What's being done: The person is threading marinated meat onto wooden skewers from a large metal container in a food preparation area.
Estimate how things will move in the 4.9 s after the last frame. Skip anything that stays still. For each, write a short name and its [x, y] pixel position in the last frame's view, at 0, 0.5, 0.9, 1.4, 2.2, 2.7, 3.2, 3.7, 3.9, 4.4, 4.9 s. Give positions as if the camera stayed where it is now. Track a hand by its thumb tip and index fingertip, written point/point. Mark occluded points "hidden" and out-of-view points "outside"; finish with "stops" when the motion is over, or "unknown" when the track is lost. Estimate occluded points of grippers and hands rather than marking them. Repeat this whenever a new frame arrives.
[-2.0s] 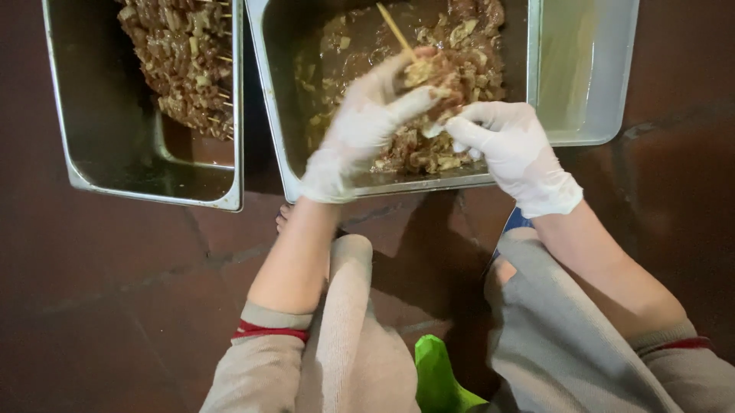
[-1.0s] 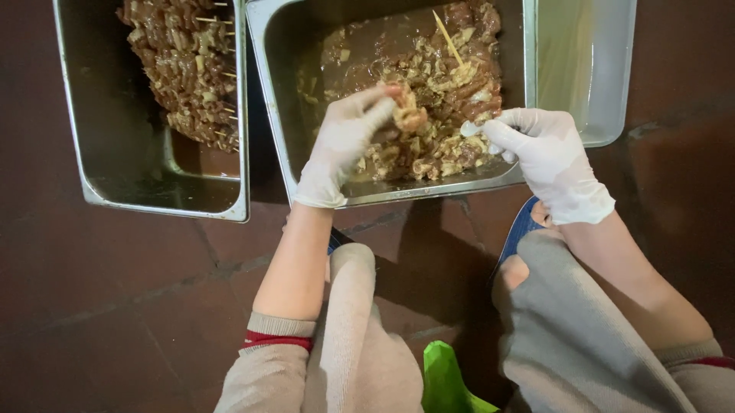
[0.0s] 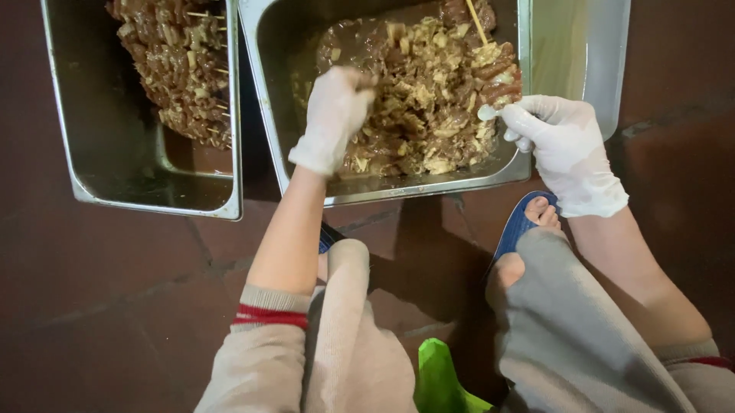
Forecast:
wooden skewer with marinated meat: [494, 71] [489, 75] [489, 77] [451, 103] [446, 109] [442, 111] [465, 98] [469, 98] [452, 109] [446, 111] [446, 111]
marinated meat slice: hidden hidden hidden hidden hidden hidden hidden [402, 115] [385, 77] [379, 50] [366, 56]
left hand: [372, 94]/[377, 82] [397, 125]/[408, 127] [377, 46]/[400, 24] [383, 57]/[391, 46] [386, 69]/[400, 56] [379, 78]/[397, 43] [375, 96]/[379, 76] [416, 106]/[412, 101] [386, 74]/[385, 70] [388, 63]/[389, 46] [380, 64]/[364, 60]
right hand: [506, 114]/[504, 126] [503, 117]/[500, 131] [504, 116]/[499, 128] [474, 139]/[482, 156] [471, 140]/[480, 154] [467, 140]/[478, 159] [488, 131]/[494, 154] [488, 135]/[492, 139] [481, 142]/[486, 161] [475, 143]/[479, 159] [475, 141]/[482, 161]

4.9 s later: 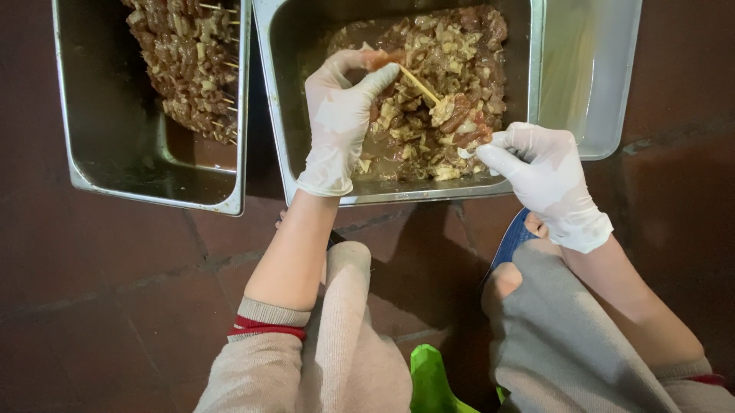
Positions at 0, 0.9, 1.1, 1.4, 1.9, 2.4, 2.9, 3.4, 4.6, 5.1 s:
wooden skewer with marinated meat: [457, 117] [456, 117] [453, 119] [479, 97] [456, 119] [451, 112] [451, 119] [445, 117] [451, 120] [444, 114]
marinated meat slice: [381, 57] [388, 53] [397, 56] [391, 59] [396, 55] [400, 49] [386, 65] [391, 62] [402, 82] [399, 62]
left hand: [395, 65]/[378, 60] [383, 65]/[381, 52] [401, 64]/[416, 52] [396, 77]/[400, 45] [402, 68]/[408, 47] [398, 69]/[378, 39] [383, 59]/[388, 51] [397, 60]/[387, 42] [396, 67]/[399, 63] [396, 68]/[386, 49]
right hand: [484, 149]/[490, 168] [481, 151]/[488, 170] [481, 150]/[485, 168] [502, 136]/[505, 152] [481, 149]/[483, 163] [476, 147]/[479, 166] [479, 150]/[483, 164] [471, 149]/[478, 167] [480, 149]/[494, 164] [470, 147]/[483, 167]

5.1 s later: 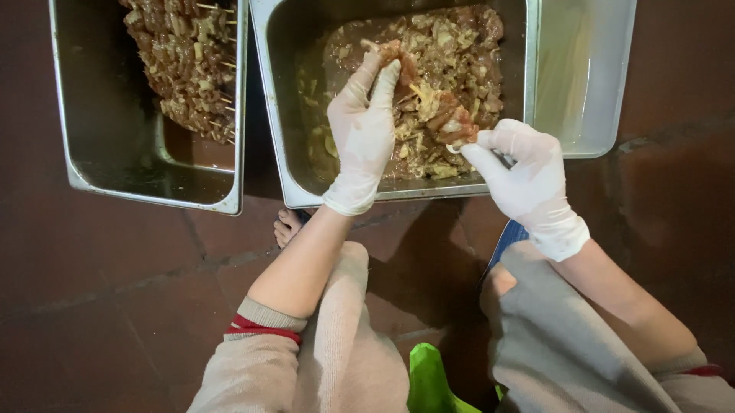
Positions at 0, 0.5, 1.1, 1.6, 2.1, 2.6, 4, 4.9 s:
wooden skewer with marinated meat: [442, 114] [444, 115] [438, 106] [423, 110] [434, 114] [464, 105] [452, 118] [445, 121]
marinated meat slice: [397, 62] [397, 74] [427, 81] [413, 89] [426, 95] [460, 85] [437, 104] [431, 104]
small pale piece of fat: hidden hidden hidden hidden hidden hidden [396, 56] [422, 79]
left hand: [394, 68]/[384, 49] [380, 59]/[388, 47] [416, 76]/[430, 66] [436, 91]/[414, 89] [459, 108]/[450, 98] [350, 98]/[353, 77] [400, 69]/[401, 55] [424, 76]/[431, 78]
right hand: [468, 147]/[480, 166] [472, 148]/[482, 165] [459, 151]/[465, 173] [436, 158]/[435, 153] [451, 155]/[452, 160] [479, 151]/[481, 169] [479, 158]/[488, 174] [470, 164]/[484, 189]

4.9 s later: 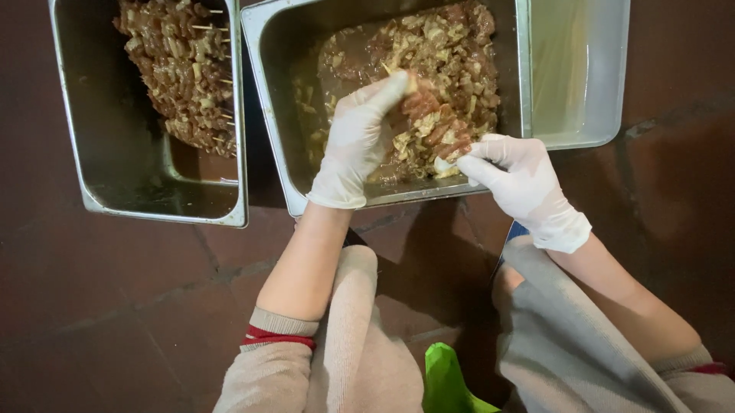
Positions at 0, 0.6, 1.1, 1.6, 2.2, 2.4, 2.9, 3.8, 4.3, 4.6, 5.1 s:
wooden skewer with marinated meat: [434, 120] [441, 110] [459, 90] [429, 122] [435, 121] [436, 125] [434, 116] [436, 120] [430, 116] [429, 111] [434, 108]
marinated meat slice: [420, 104] [434, 94] [454, 72] [416, 111] [421, 110] [423, 113] hidden hidden hidden hidden hidden
small pale piece of fat: [408, 81] [427, 79] [450, 55] [407, 98] [414, 95] [415, 100] [416, 92] hidden hidden hidden hidden
marinated meat slice: hidden hidden hidden [367, 70] [379, 58] [390, 67] hidden hidden hidden hidden hidden
left hand: [409, 78]/[417, 79] [458, 111]/[450, 103] [376, 120]/[376, 116] [376, 88]/[372, 66] [386, 78]/[389, 52] [392, 89]/[399, 65] [378, 87]/[387, 81] [400, 82]/[399, 69] [377, 73]/[378, 72] [363, 63]/[374, 63] [385, 76]/[383, 59]
right hand: [464, 162]/[479, 186] [461, 155]/[463, 166] [473, 139]/[475, 148] [460, 162]/[471, 182] [467, 160]/[483, 181] [467, 165]/[483, 185] [461, 156]/[471, 179] [461, 151]/[478, 170] [468, 151]/[481, 174] [471, 150]/[482, 171] [481, 146]/[497, 165]

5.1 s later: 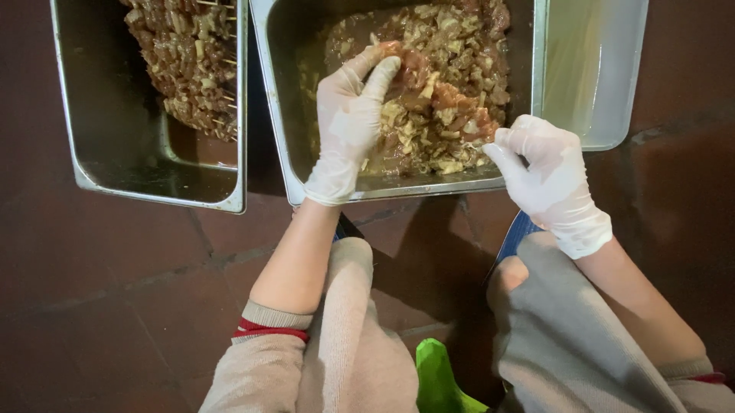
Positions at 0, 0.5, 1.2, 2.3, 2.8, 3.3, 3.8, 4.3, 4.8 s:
wooden skewer with marinated meat: [446, 101] [440, 119] [433, 111] [420, 111] [419, 110] [417, 109] [412, 97] [413, 87] [423, 79]
marinated meat slice: [404, 65] [396, 102] [393, 90] [395, 67] [392, 60] [395, 73] [390, 59] [391, 42] [404, 34]
left hand: [397, 65]/[396, 47] [394, 97]/[400, 91] [391, 83]/[393, 78] [391, 65]/[389, 51] [388, 59]/[383, 35] [389, 54]/[396, 57] [418, 75]/[420, 56] [428, 87]/[446, 84] [449, 93]/[453, 85]
right hand: [491, 144]/[506, 164] [499, 142]/[498, 139] [484, 143]/[488, 139] [456, 156]/[479, 178] [453, 152]/[466, 175] [447, 155]/[456, 179] [436, 157]/[436, 173] [439, 158]/[439, 168] [446, 148]/[449, 149]

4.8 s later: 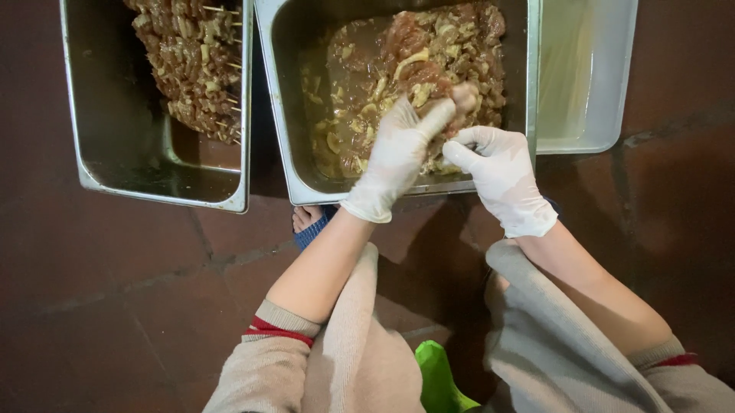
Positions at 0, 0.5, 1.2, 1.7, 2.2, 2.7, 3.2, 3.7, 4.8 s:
wooden skewer with marinated meat: [424, 80] [414, 90] [399, 110] [404, 107] [405, 97] [416, 88] [413, 90] [412, 89] [147, 52]
marinated meat slice: [405, 37] [390, 50] [382, 69] [383, 64] [380, 61] [396, 49] [390, 53] [397, 44] hidden
left hand: [449, 93]/[452, 86] [430, 90]/[423, 65] [378, 54]/[391, 55] [396, 65]/[401, 55] [397, 77]/[391, 51] [436, 107]/[438, 87] [427, 92]/[429, 79] [356, 58]/[395, 54] [47, 63]/[121, 39]
right hand: [445, 147]/[448, 148] [440, 154]/[442, 163] [426, 163]/[432, 179] [426, 159]/[431, 173] [428, 155]/[429, 159] [435, 152]/[439, 157] [432, 154]/[438, 156] [435, 153]/[434, 163] [503, 96]/[492, 97]

